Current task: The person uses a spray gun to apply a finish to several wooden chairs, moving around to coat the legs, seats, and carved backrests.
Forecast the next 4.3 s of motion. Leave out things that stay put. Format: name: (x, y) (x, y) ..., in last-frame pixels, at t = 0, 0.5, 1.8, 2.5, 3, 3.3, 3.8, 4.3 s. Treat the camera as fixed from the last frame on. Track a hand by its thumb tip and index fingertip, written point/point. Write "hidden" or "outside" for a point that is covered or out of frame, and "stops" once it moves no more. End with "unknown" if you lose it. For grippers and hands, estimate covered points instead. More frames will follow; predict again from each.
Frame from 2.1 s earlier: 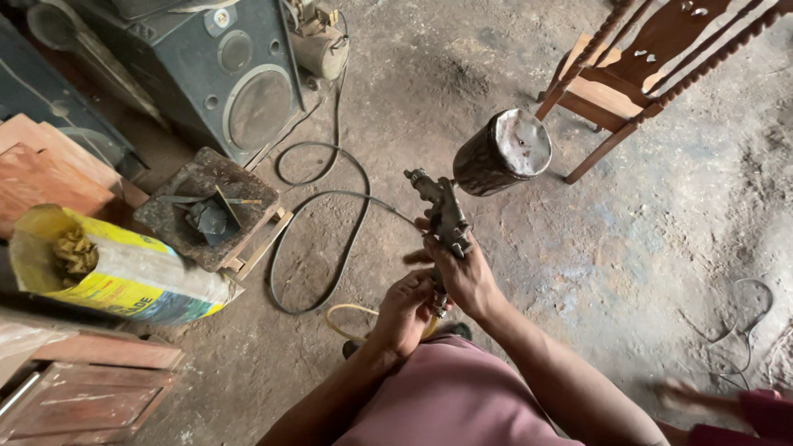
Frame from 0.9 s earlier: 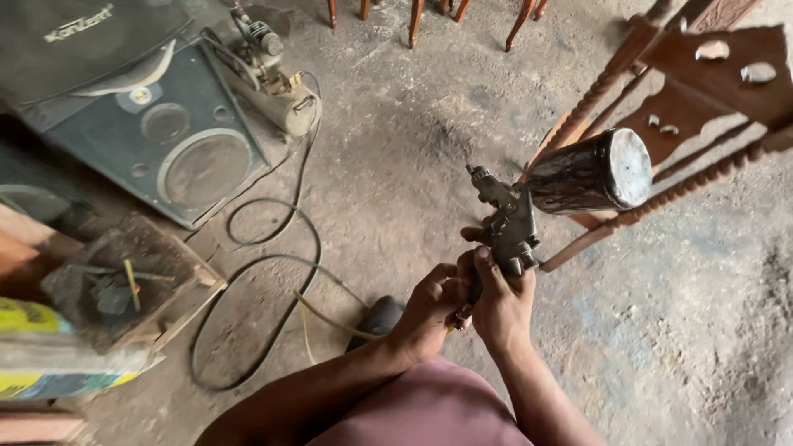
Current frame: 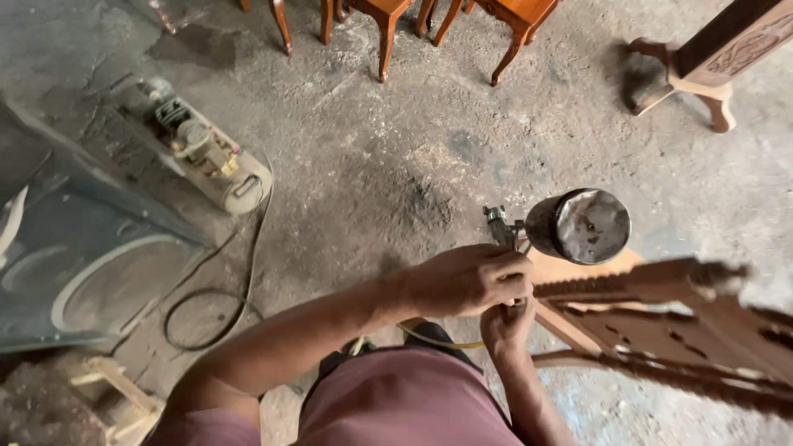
metal spray gun with cup: (525, 233) (515, 107) (450, 54) (439, 67) (440, 58) (435, 57) (426, 58) (429, 54)
yellow air hose: (434, 341) (466, 221) (357, 85) (369, 87) (372, 68) (371, 73) (369, 72) (343, 46)
left hand: (507, 298)/(530, 285) (516, 138)/(521, 126) (387, 98)/(383, 94) (396, 91)/(394, 93) (398, 70)/(401, 68) (403, 77)/(402, 77) (398, 79)/(400, 79) (383, 59)/(384, 60)
right hand: (499, 292)/(501, 285) (494, 179)/(497, 169) (447, 65)/(447, 70) (437, 77)/(441, 82) (435, 66)/(441, 75) (431, 69)/(439, 75) (425, 72)/(435, 69) (430, 66)/(431, 60)

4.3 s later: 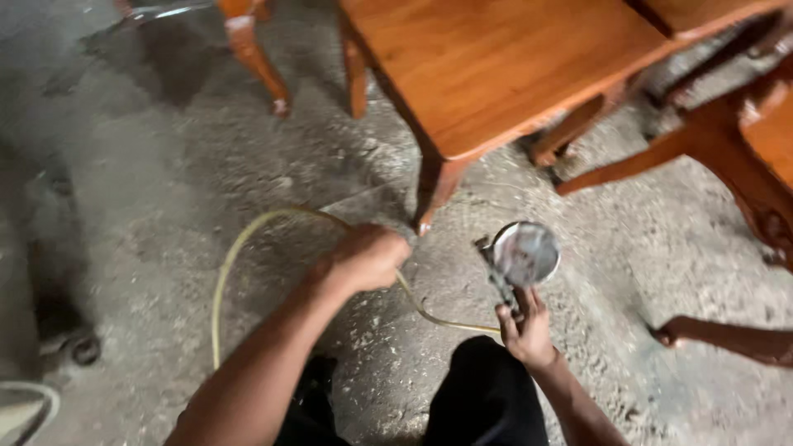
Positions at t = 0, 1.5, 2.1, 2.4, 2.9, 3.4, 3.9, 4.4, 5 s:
metal spray gun with cup: (511, 266) (397, 162) (324, 165) (331, 143) (300, 135) (295, 113) (322, 120) (341, 111) (308, 151)
yellow air hose: (304, 212) (213, 173) (183, 202) (160, 191) (151, 184) (145, 190) (141, 190) (150, 193) (188, 200)
left hand: (390, 265)/(394, 266) (319, 212)/(321, 217) (295, 241)/(294, 240) (276, 226)/(282, 227) (285, 222)/(289, 223) (273, 221)/(272, 222) (277, 228)/(277, 224) (285, 227)/(283, 227) (299, 246)/(300, 247)
right hand: (501, 299)/(511, 277) (382, 195)/(406, 182) (332, 204)/(354, 190) (329, 180)/(342, 178) (302, 173)/(321, 167) (297, 162)/(315, 141) (315, 159)/(335, 139) (327, 152)/(350, 139) (308, 186)/(336, 165)

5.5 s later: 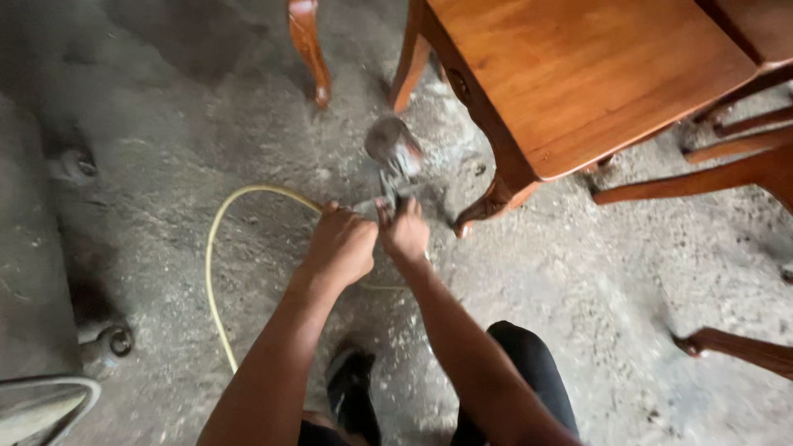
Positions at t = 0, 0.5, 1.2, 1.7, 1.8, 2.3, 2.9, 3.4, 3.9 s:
metal spray gun with cup: (392, 166) (454, 317) (515, 333) outside outside outside hidden hidden hidden
yellow air hose: (273, 188) (275, 247) outside outside outside outside outside hidden hidden
left hand: (363, 245)/(367, 242) (367, 349)/(372, 344) outside outside outside outside outside unknown
right hand: (381, 207)/(404, 198) (439, 355)/(465, 340) (495, 393)/(529, 374) outside outside outside unknown

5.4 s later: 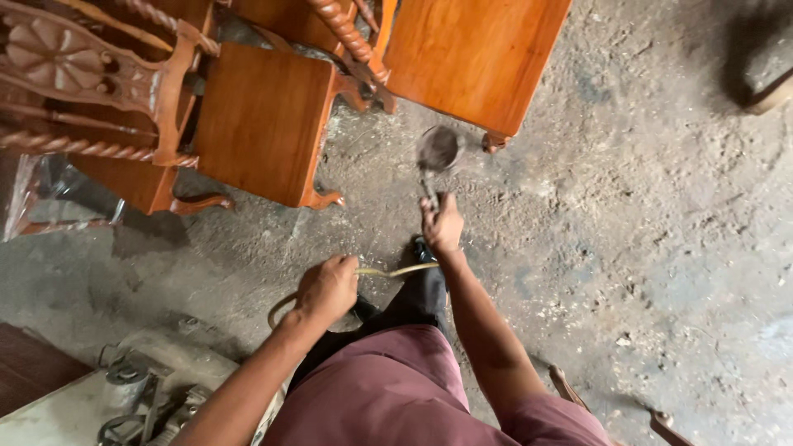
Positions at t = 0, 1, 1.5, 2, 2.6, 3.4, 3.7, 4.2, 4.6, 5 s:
metal spray gun with cup: (432, 168) (414, 127) (411, 57) (394, 35) outside (382, 126) (413, 232) (452, 383) (426, 278) (243, 90)
yellow air hose: (369, 271) (338, 257) (323, 222) (311, 214) (282, 173) (245, 240) (232, 313) (277, 365) (240, 301) (102, 187)
left hand: (355, 275)/(351, 271) (322, 264)/(318, 260) (304, 232)/(301, 226) (294, 226)/(290, 220) (263, 186)/(258, 180) (224, 240)/(225, 231) (211, 310)/(210, 299) (257, 355)/(259, 348) (222, 292)/(217, 286) (83, 191)/(69, 181)
right hand: (427, 198)/(439, 195) (404, 167)/(419, 166) (402, 97)/(418, 102) (389, 83)/(404, 83) (380, 2)/(399, 8) (374, 177)/(384, 172) (391, 271)/(398, 263) (426, 414)/(428, 400) (407, 320)/(412, 296) (247, 161)/(249, 136)

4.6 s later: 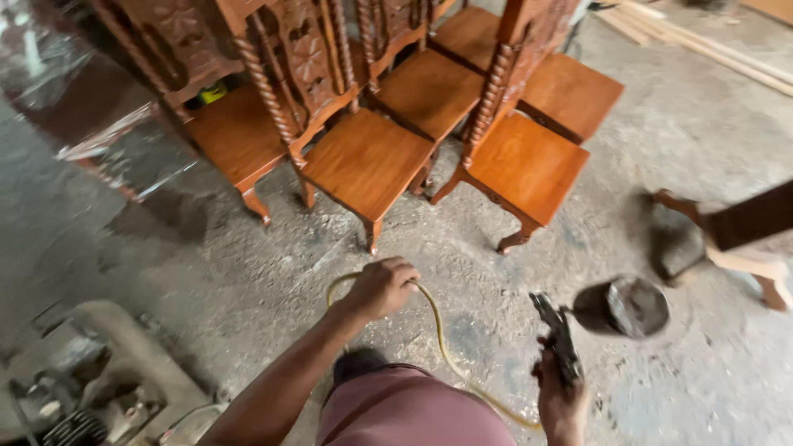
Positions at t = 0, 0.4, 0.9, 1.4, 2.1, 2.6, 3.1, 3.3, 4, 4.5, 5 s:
metal spray gun with cup: (572, 320) (499, 165) (480, 21) (465, 6) (472, 19) (410, 40) outside outside (349, 9) (355, 14) (373, 33)
yellow air hose: (429, 296) (388, 184) (384, 74) (391, 70) (380, 84) (333, 111) (320, 98) (320, 95) (322, 103) (322, 111) (329, 138)
left hand: (417, 285)/(415, 278) (372, 182)/(371, 173) (370, 76)/(367, 69) (371, 70)/(369, 63) (361, 80)/(362, 68) (311, 109)/(305, 97) (302, 98)/(295, 94) (303, 98)/(295, 93) (300, 101)/(293, 95) (302, 113)/(296, 107) (316, 138)/(315, 134)
right hand: (550, 353)/(550, 338) (481, 202)/(482, 190) (465, 48)/(463, 54) (451, 28)/(457, 44) (457, 47)/(457, 64) (409, 79)/(416, 77) (401, 14)/(409, 34) outside/(409, 14) (362, 46)/(376, 60) (361, 52)/(377, 64) (376, 77)/(383, 84)

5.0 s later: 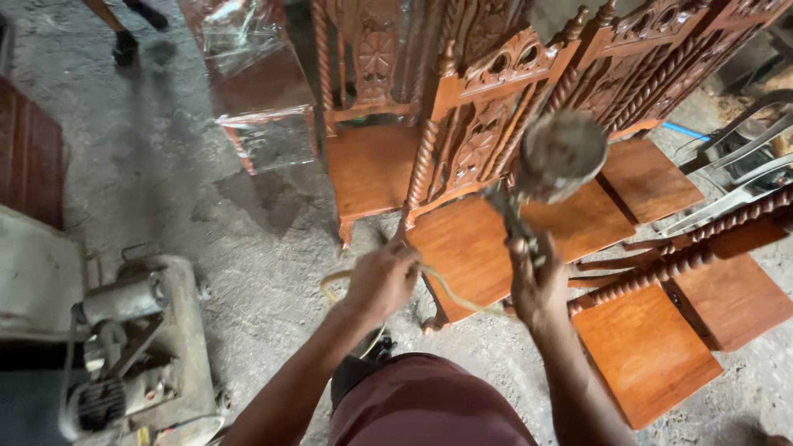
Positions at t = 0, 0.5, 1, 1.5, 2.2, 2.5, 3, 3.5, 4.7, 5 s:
metal spray gun with cup: (530, 191) (484, 360) outside outside outside outside hidden hidden hidden hidden
yellow air hose: (431, 274) (373, 384) outside outside outside outside hidden hidden outside hidden
left hand: (417, 268)/(418, 264) outside/(464, 415) outside outside outside outside unknown
right hand: (516, 241)/(516, 243) (475, 420)/(482, 402) outside outside outside outside unknown

